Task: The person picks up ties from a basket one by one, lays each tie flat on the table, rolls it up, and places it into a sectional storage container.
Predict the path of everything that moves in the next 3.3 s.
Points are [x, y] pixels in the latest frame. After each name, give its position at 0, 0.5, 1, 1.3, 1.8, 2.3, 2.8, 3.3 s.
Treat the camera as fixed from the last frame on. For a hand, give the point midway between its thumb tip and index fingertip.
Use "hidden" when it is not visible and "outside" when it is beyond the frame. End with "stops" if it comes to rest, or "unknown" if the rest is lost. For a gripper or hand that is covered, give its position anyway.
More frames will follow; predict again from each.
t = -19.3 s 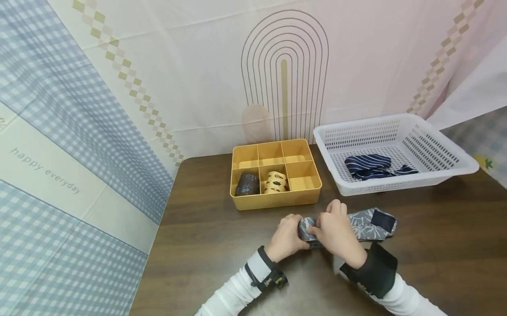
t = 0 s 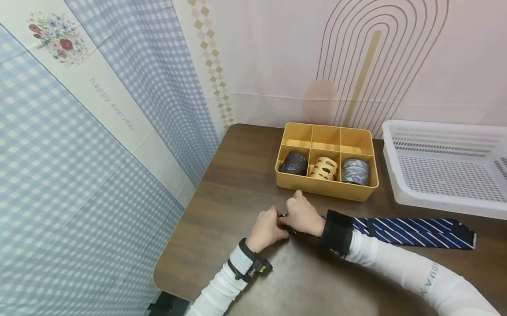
navy striped tie: [378, 229] [384, 228] [385, 229] [384, 230] [384, 230] [391, 229] stops
left hand: [286, 225] [294, 224] [298, 228] [298, 230] [302, 228] [306, 230] [310, 234] [313, 234]
right hand: [287, 219] [300, 220] [303, 224] [301, 224] [302, 225] [314, 227] stops

